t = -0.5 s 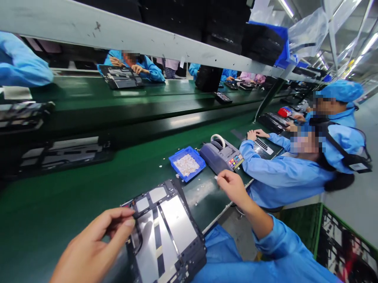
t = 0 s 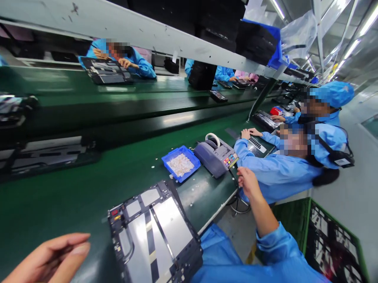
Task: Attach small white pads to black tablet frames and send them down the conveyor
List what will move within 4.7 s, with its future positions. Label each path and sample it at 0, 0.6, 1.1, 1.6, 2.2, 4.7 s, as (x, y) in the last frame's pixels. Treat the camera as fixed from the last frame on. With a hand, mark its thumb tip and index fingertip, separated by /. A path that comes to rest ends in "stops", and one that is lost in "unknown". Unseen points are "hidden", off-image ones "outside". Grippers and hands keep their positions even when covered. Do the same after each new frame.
black tablet frame with silver panels: (155, 234) (155, 234) (145, 256) (153, 254) (154, 253) hidden
black tablet frame with silver panels: (44, 156) (44, 156) (44, 156) (44, 156) (44, 156) (24, 167)
small piece of white tape: hidden (209, 183) (114, 228) hidden hidden hidden
right hand: (237, 168)/(238, 172) (210, 184)/(212, 189) (153, 209)/(148, 213) (138, 209)/(128, 210) (138, 208)/(129, 210) (69, 155)/(76, 158)

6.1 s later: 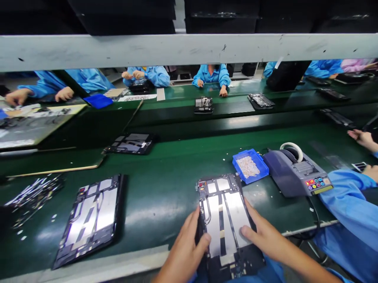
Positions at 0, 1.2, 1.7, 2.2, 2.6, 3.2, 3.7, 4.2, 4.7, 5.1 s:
left hand: (201, 224)/(199, 201) (199, 187)/(202, 188) (203, 192)/(205, 193) (205, 194)/(207, 198) (205, 193)/(207, 196) (202, 192)/(201, 195) (204, 194)/(205, 196) (202, 192)/(204, 195) (192, 192)/(197, 189) (196, 194)/(203, 185)
right hand: (243, 223)/(242, 195) (207, 187)/(204, 189) (209, 186)/(208, 189) (211, 187)/(211, 191) (211, 189)/(211, 193) (230, 178)/(230, 181) (210, 188)/(210, 194) (246, 169)/(246, 174) (206, 182)/(211, 188) (208, 182)/(211, 189)

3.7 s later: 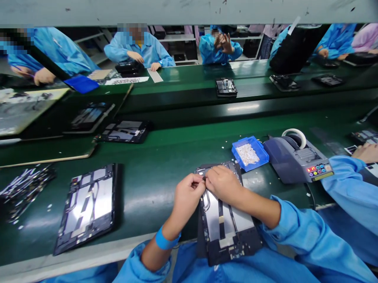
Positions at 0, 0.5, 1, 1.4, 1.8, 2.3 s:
left hand: (202, 183)/(203, 186) (200, 182)/(202, 184) (189, 181)/(194, 178) (194, 183)/(200, 175) (190, 181)/(201, 174) (194, 172)/(199, 168)
right hand: (208, 178)/(208, 183) (245, 157)/(245, 162) (204, 171)/(209, 177) (206, 171)/(209, 178) (208, 172)/(206, 173) (212, 179)/(201, 174)

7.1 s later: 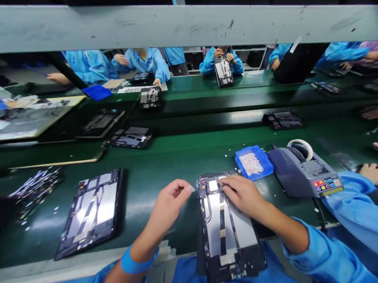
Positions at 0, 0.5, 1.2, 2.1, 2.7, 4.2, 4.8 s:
black tablet frame with silver panels: (228, 226) (231, 226) (229, 228) (228, 228) (228, 230) (227, 223) (153, 215)
black tablet frame with silver panels: (283, 119) (283, 119) (283, 119) (283, 119) (283, 119) (283, 119) (254, 117)
left hand: (193, 186)/(192, 191) (201, 192)/(204, 195) (207, 180)/(205, 185) (206, 178)/(204, 183) (205, 179)/(204, 184) (205, 222)/(201, 197) unknown
right hand: (222, 187)/(215, 185) (217, 185)/(210, 181) (219, 182)/(212, 180) (218, 182)/(211, 180) (219, 182)/(212, 181) (245, 214)/(240, 203) unknown

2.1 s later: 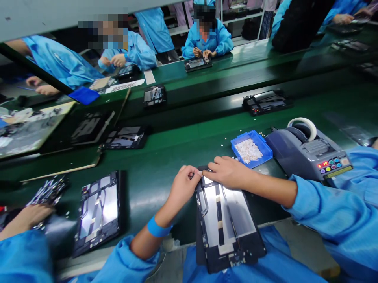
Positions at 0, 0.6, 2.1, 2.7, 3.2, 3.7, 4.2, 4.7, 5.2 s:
black tablet frame with silver panels: (226, 219) (227, 220) (227, 213) (152, 213) (87, 212) stops
black tablet frame with silver panels: (266, 101) (266, 101) (266, 101) (239, 100) (222, 98) (213, 242) (220, 231) (223, 236) (223, 236)
left hand: (199, 172)/(199, 177) (199, 173)/(199, 178) (202, 216)/(197, 192) unknown
right hand: (213, 175)/(206, 174) (214, 175)/(207, 174) (241, 206)/(236, 194) unknown

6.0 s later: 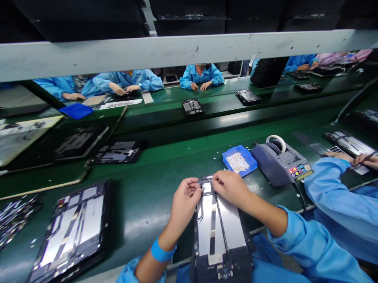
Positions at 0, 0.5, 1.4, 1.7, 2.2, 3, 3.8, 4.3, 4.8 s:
black tablet frame with silver panels: (221, 229) (220, 230) (220, 229) (220, 229) (216, 230) (218, 228) (220, 221) (218, 213) (218, 213)
left hand: (201, 188)/(197, 182) (198, 192)/(201, 185) (197, 192)/(195, 185) (196, 190)/(191, 183) (186, 188)/(191, 184) (192, 194)/(200, 189) (198, 217)/(194, 196) unknown
right hand: (216, 180)/(214, 183) (206, 190)/(204, 195) (205, 191)/(204, 195) (223, 172)/(222, 175) (204, 180)/(206, 186) (205, 182)/(205, 183) (231, 197)/(231, 195) (311, 180)/(310, 185) (297, 185)/(297, 191)

